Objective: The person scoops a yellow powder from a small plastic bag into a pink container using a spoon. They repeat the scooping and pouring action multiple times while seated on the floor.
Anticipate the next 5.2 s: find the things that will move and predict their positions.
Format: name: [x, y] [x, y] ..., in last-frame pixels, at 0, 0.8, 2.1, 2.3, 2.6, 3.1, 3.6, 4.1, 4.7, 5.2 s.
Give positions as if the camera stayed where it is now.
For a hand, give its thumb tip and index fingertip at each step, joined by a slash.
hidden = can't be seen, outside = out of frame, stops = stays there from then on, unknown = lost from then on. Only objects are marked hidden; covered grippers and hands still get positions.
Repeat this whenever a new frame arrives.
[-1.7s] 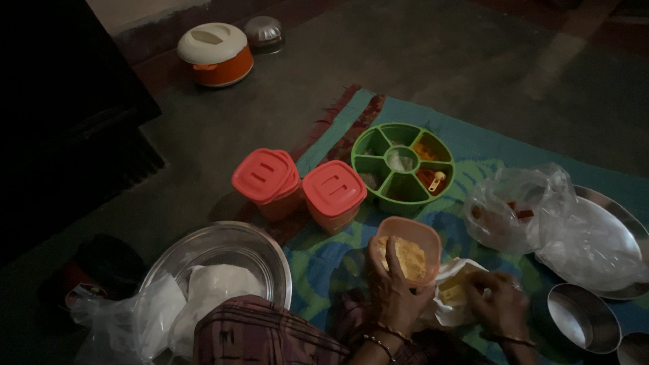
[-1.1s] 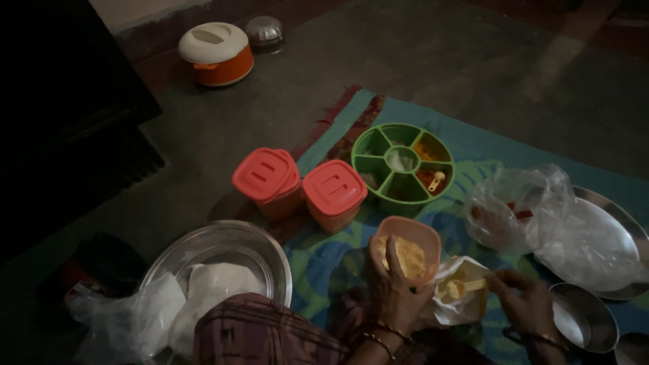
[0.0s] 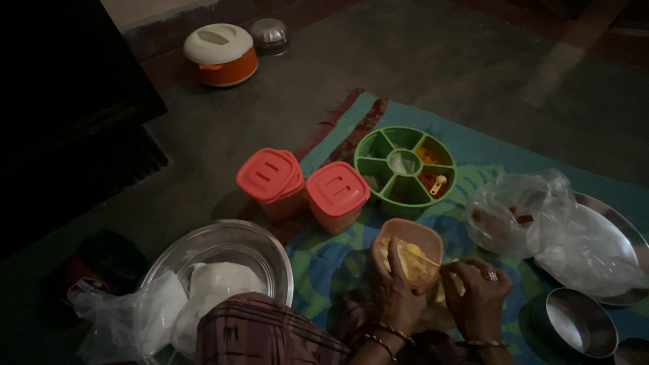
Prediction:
small yellow spoon: [423, 258] [467, 288] hidden hidden hidden hidden hidden hidden [463, 292] [461, 265]
right hand: [444, 274]/[448, 269] [485, 286]/[489, 279] [463, 294]/[459, 288] [462, 290]/[461, 287] [455, 297]/[452, 288] [461, 297]/[460, 292] [450, 302]/[449, 298] [450, 305]/[456, 291] [487, 290]/[486, 281] [486, 265]/[484, 259]

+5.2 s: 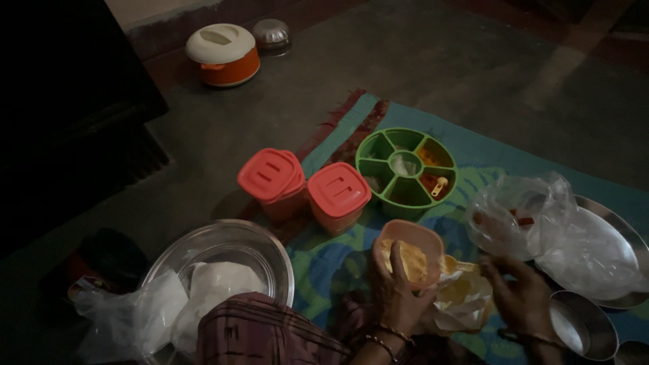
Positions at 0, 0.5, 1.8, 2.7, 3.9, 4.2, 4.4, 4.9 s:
small white powder bag: [462, 298] [462, 298] [487, 311] [498, 306] [498, 307] [496, 298] [500, 296] [510, 294]
small yellow spoon: [461, 266] [424, 262] [481, 298] [501, 273] [491, 272] [497, 273] hidden hidden
left hand: [435, 287]/[395, 237] [440, 281]/[396, 236] [466, 283]/[465, 257] [478, 265]/[478, 259] [485, 273]/[479, 258] [481, 273]/[477, 261] [487, 276]/[492, 268] [508, 278]/[505, 269]
right hand: [487, 266]/[485, 260] [454, 277]/[451, 268] [499, 301]/[503, 291] [515, 295]/[513, 284] [504, 296]/[501, 288] [495, 298]/[498, 288] [497, 301]/[500, 288] [516, 297]/[517, 295]

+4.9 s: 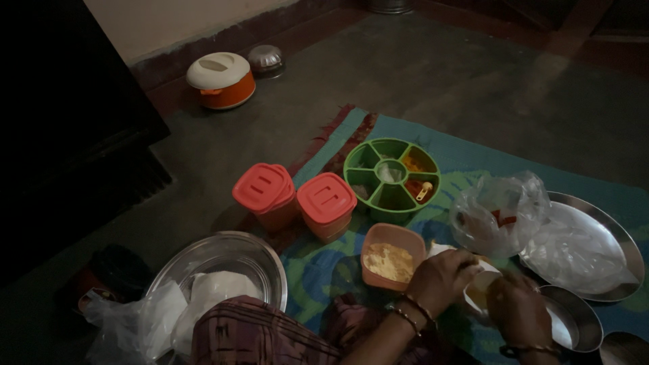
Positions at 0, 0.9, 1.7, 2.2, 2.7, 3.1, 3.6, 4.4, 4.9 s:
small white powder bag: [472, 283] [488, 283] [503, 292] [504, 289] [488, 275] [483, 287] [447, 270] [426, 261] [426, 261]
left hand: [475, 270]/[473, 262] [422, 241]/[421, 229] [422, 218]/[426, 212] [434, 245]/[439, 245] [435, 234]/[439, 235] [460, 241]/[450, 224] [435, 292]/[404, 253] [424, 286]/[425, 271] [431, 283]/[430, 276]
right hand: [491, 291]/[492, 289] [486, 303]/[486, 295] [510, 290]/[503, 277] [512, 287]/[519, 267] [502, 296]/[500, 278] [490, 285]/[492, 275] [455, 258]/[460, 257] [454, 260]/[452, 258] [443, 283]/[439, 277]

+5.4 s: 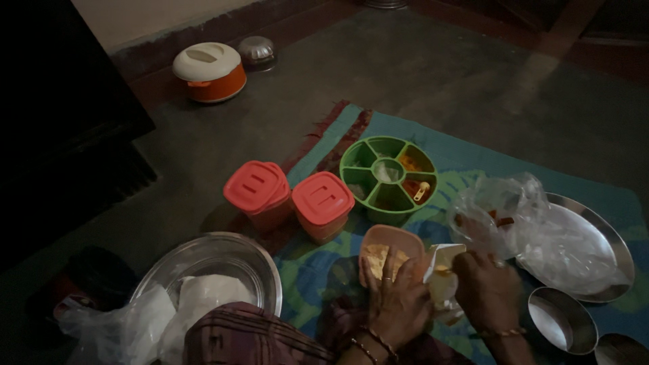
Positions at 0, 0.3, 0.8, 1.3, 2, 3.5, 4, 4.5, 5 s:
small yellow spoon: [446, 270] [450, 260] [436, 262] [442, 261] [434, 269] [436, 271] [442, 265] [424, 263] [437, 270]
left hand: [432, 304]/[430, 289] [424, 288]/[422, 278] [420, 293]/[422, 277] [421, 294]/[424, 282] [420, 288]/[426, 273] [413, 283]/[399, 253] [416, 283]/[402, 252] [418, 290]/[401, 245] [414, 281]/[399, 243]
right hand: [458, 272]/[459, 266] [465, 266]/[461, 260] [442, 265]/[443, 262] [454, 263]/[457, 256] [445, 265]/[435, 240] [446, 266]/[448, 260] [455, 255]/[460, 256] [438, 257]/[442, 259] [449, 264]/[453, 259]

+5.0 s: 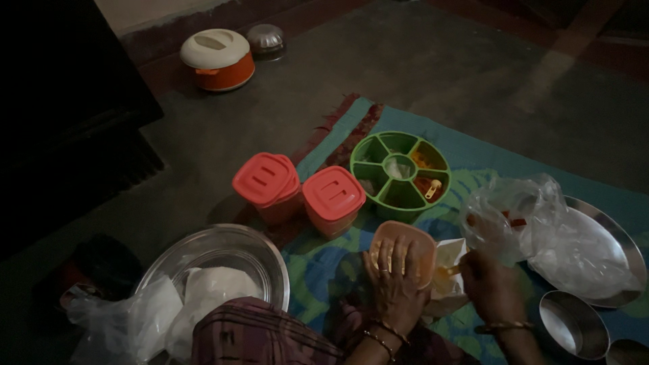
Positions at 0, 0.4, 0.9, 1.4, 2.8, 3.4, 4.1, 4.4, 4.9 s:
small yellow spoon: [449, 271] hidden hidden hidden [427, 260] [431, 256] [454, 274] hidden hidden
right hand: [462, 265]/[467, 260] [452, 281]/[453, 280] [449, 285]/[447, 285] [455, 270]/[459, 268] [448, 269]/[450, 259] [448, 276]/[451, 269] [469, 272]/[473, 268] [449, 277]/[456, 276] [443, 289]/[449, 289]

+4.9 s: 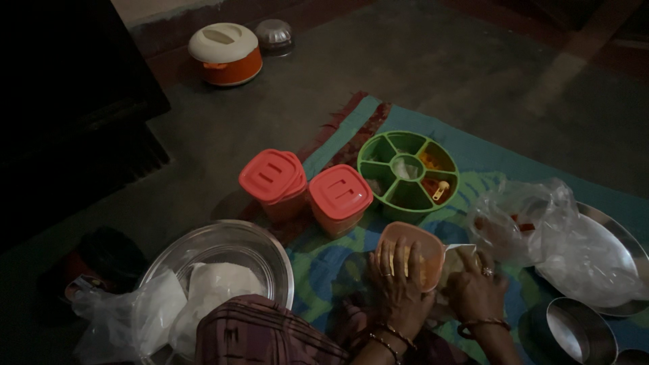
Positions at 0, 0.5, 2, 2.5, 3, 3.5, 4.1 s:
small yellow spoon: hidden hidden [463, 263] [434, 264] [433, 260] [438, 259] [460, 278]
right hand: [448, 291]/[454, 292] [453, 289]/[456, 286] [491, 264]/[498, 264] [448, 273]/[455, 269] [449, 278]/[454, 274] [456, 273]/[465, 269] [472, 283]/[481, 278]

